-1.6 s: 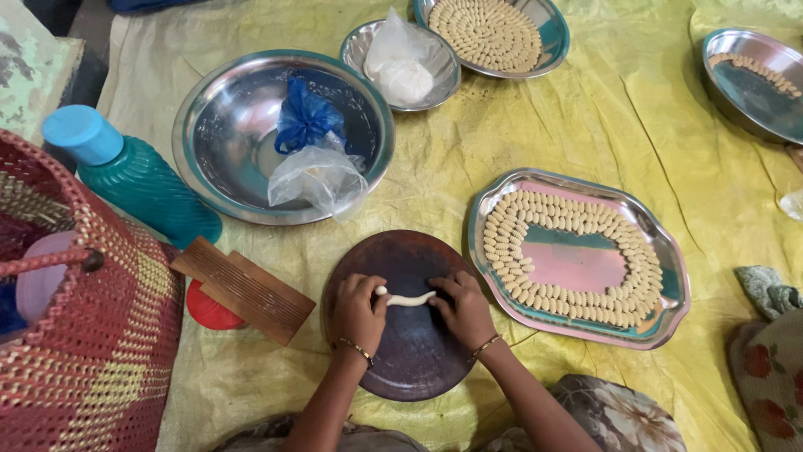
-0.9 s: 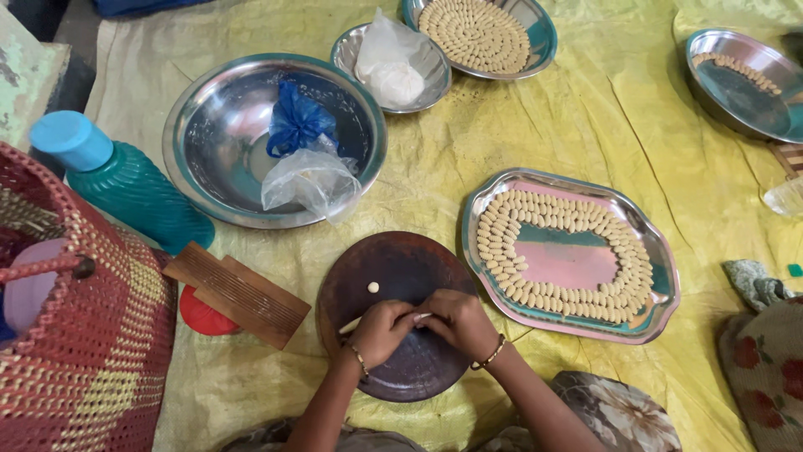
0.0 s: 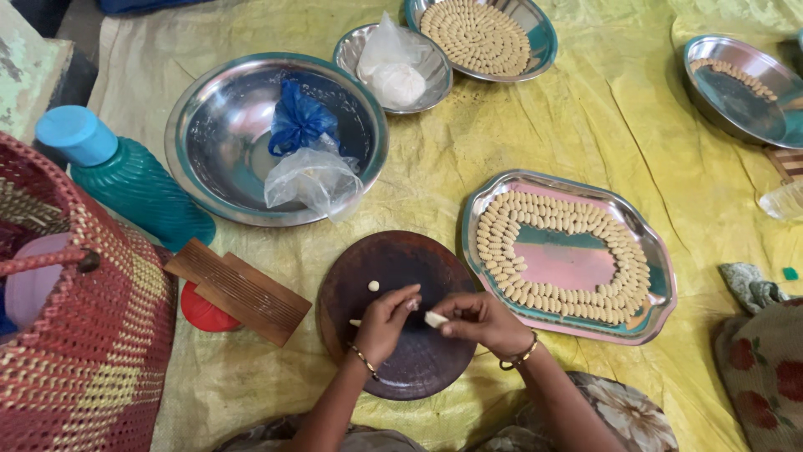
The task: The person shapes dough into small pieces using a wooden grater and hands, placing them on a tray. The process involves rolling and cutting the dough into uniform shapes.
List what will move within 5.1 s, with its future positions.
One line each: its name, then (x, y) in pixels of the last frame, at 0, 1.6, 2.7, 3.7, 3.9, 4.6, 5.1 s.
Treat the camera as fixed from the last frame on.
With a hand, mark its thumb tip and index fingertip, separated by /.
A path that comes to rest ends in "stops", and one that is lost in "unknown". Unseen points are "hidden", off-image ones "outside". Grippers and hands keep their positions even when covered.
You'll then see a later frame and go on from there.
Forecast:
small dough ball: (435, 319) hidden (364, 283) (374, 281) (401, 299) (396, 304) (372, 287)
left hand: (410, 302)/(416, 287) (391, 319)/(447, 294) (371, 283)/(372, 282) (384, 289)/(378, 278) (404, 303)/(407, 294) (398, 307)/(400, 304) (380, 293)/(372, 285)
right hand: (448, 332)/(437, 320) (417, 323)/(404, 274) (426, 294)/(423, 282) (424, 296)/(420, 283) (415, 310)/(409, 291) (429, 305)/(433, 301) (426, 312)/(435, 305)

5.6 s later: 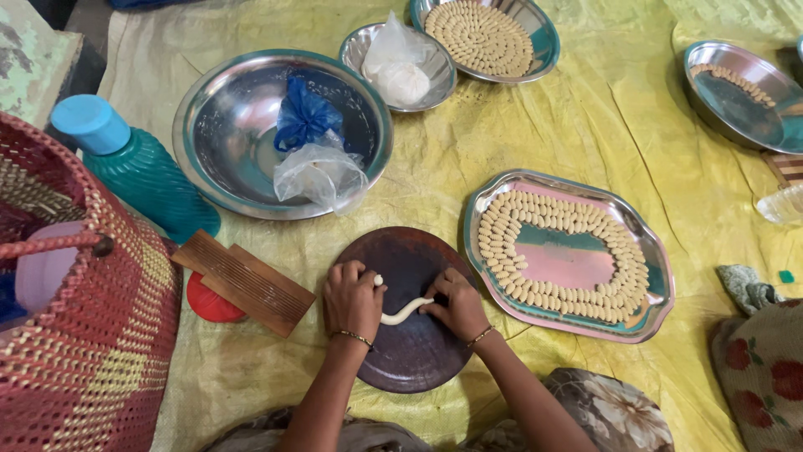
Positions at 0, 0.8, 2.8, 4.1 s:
left hand: (384, 286)/(376, 277) (419, 308)/(420, 311) (392, 307)/(454, 289) (370, 286)/(366, 266)
right hand: (422, 309)/(431, 295) (425, 314)/(426, 307) (385, 331)/(413, 290) (422, 314)/(417, 291)

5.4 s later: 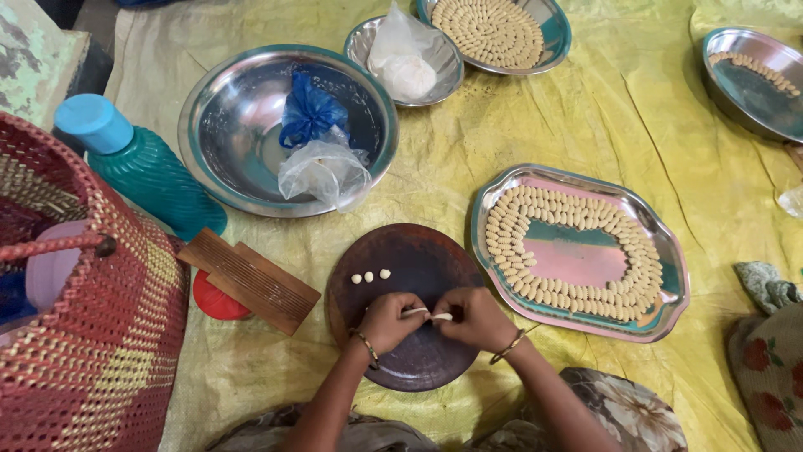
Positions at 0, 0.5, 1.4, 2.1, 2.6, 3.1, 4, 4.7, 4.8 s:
dough rope: (413, 311) (383, 315) (383, 315) (383, 315) (383, 315) (383, 315) (383, 315) (398, 315) (399, 315)
small dough ball: (442, 316) (428, 315) hidden hidden (452, 322) (430, 304) (391, 274) (376, 290) (375, 290)
left hand: (423, 315)/(419, 316) (413, 283)/(430, 281) (417, 304)/(458, 290) (408, 307)/(459, 283) (433, 301)/(461, 297) (418, 292)/(427, 297) (393, 284)/(398, 279) (377, 287)/(368, 280) (369, 287)/(367, 278)
right hand: (441, 326)/(438, 318) (430, 322)/(433, 314) (417, 330)/(426, 274) (405, 347)/(405, 290) (461, 272)/(462, 243) (442, 303)/(438, 284) (445, 304)/(447, 298) (421, 312)/(433, 306) (424, 312)/(434, 303)

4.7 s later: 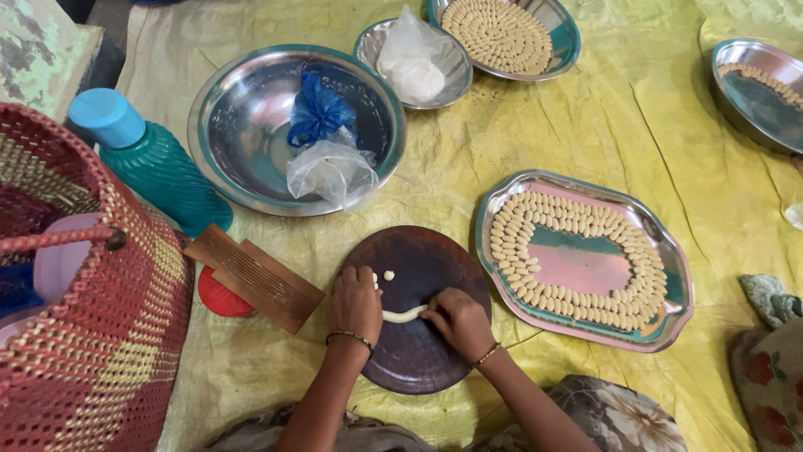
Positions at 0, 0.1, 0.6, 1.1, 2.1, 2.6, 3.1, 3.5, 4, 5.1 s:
dough rope: (403, 316) (404, 316) (420, 310) (420, 313) (422, 316) (410, 311) (391, 306) stops
small dough ball: hidden hidden hidden hidden hidden (461, 316) (411, 322) hidden hidden hidden
left hand: (380, 288)/(370, 281) (371, 288)/(370, 279) (421, 317)/(419, 308) (415, 312)/(418, 308) (430, 315)/(432, 322) (428, 315)/(422, 305) (392, 278)/(428, 275) (384, 290)/(436, 275) (409, 310)/(458, 288) (387, 304)/(449, 287)
right hand: (423, 314)/(435, 308) (426, 314)/(436, 306) (440, 320)/(441, 314) (432, 317)/(431, 297) (439, 321)/(433, 309) (458, 325)/(456, 314) (426, 325)/(424, 316) (398, 352)/(388, 314) (399, 359)/(397, 297) (376, 398)/(361, 325)

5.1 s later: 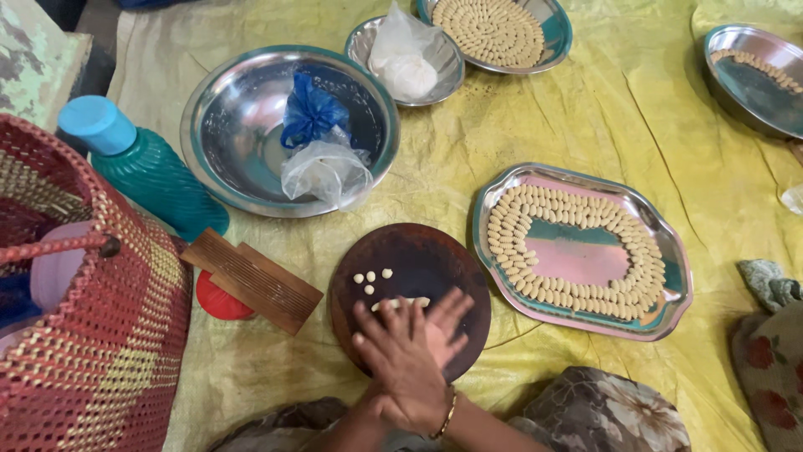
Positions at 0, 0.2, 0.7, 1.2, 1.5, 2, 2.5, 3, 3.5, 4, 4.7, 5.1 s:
dough rope: (400, 303) (400, 303) (400, 303) (400, 303) (400, 303) (412, 301) (418, 301) (414, 308) (423, 315) hidden hidden (397, 339)
small dough ball: hidden hidden hidden hidden hidden hidden hidden (435, 310) (468, 275) (409, 315) hidden hidden
left hand: (387, 303)/(448, 284) (379, 299)/(425, 268) (393, 288)/(439, 283) (397, 277)/(404, 290) (376, 278)/(369, 272) (395, 291)/(391, 274) (422, 308)/(420, 300) (423, 313)/(425, 316) (424, 316)/(422, 312) (387, 282)/(424, 271) (401, 302)/(465, 287) (404, 300)/(454, 279)
right hand: (379, 396)/(362, 325) (392, 347)/(387, 285) (396, 329)/(395, 278) (431, 296)/(432, 274) (421, 303)/(422, 285) (420, 316)/(418, 296) (428, 310)/(425, 298) (432, 319)/(432, 309) (467, 280)/(467, 270) (426, 304)/(416, 293) (383, 374)/(381, 296) (400, 347)/(401, 281)

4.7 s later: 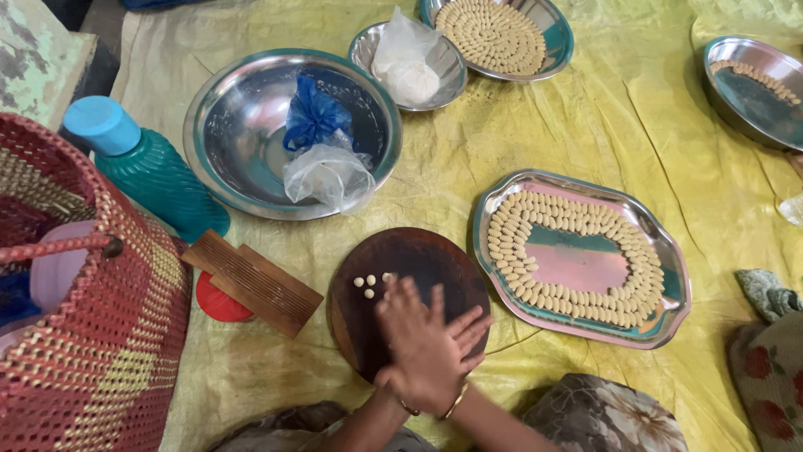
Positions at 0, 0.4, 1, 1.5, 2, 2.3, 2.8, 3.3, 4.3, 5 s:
dough rope: hidden (396, 343) (404, 337) (409, 334) (406, 335) (416, 334) (417, 318) (402, 299) (423, 324) hidden
small dough ball: hidden hidden (429, 311) (379, 285) (381, 286) (381, 286) (381, 286) (381, 286) (381, 286) hidden
small dough piece: hidden hidden hidden hidden hidden hidden (433, 316) (449, 298) (430, 322) (438, 315)
left hand: (400, 306)/(464, 292) (403, 304)/(454, 284) (428, 305)/(436, 305) (380, 288)/(380, 276) (407, 304)/(408, 293) (429, 321)/(433, 322) (421, 317)/(423, 320) (405, 302)/(411, 302) (422, 322)/(423, 329) (405, 300)/(407, 305)
right hand: (381, 378)/(380, 300) (398, 351)/(400, 285) (468, 276)/(476, 251) (427, 313)/(422, 302) (426, 338)/(416, 317) (427, 335)/(425, 319) (428, 325)/(425, 313) (445, 308)/(446, 297) (428, 329)/(424, 317) (434, 320)/(437, 311)

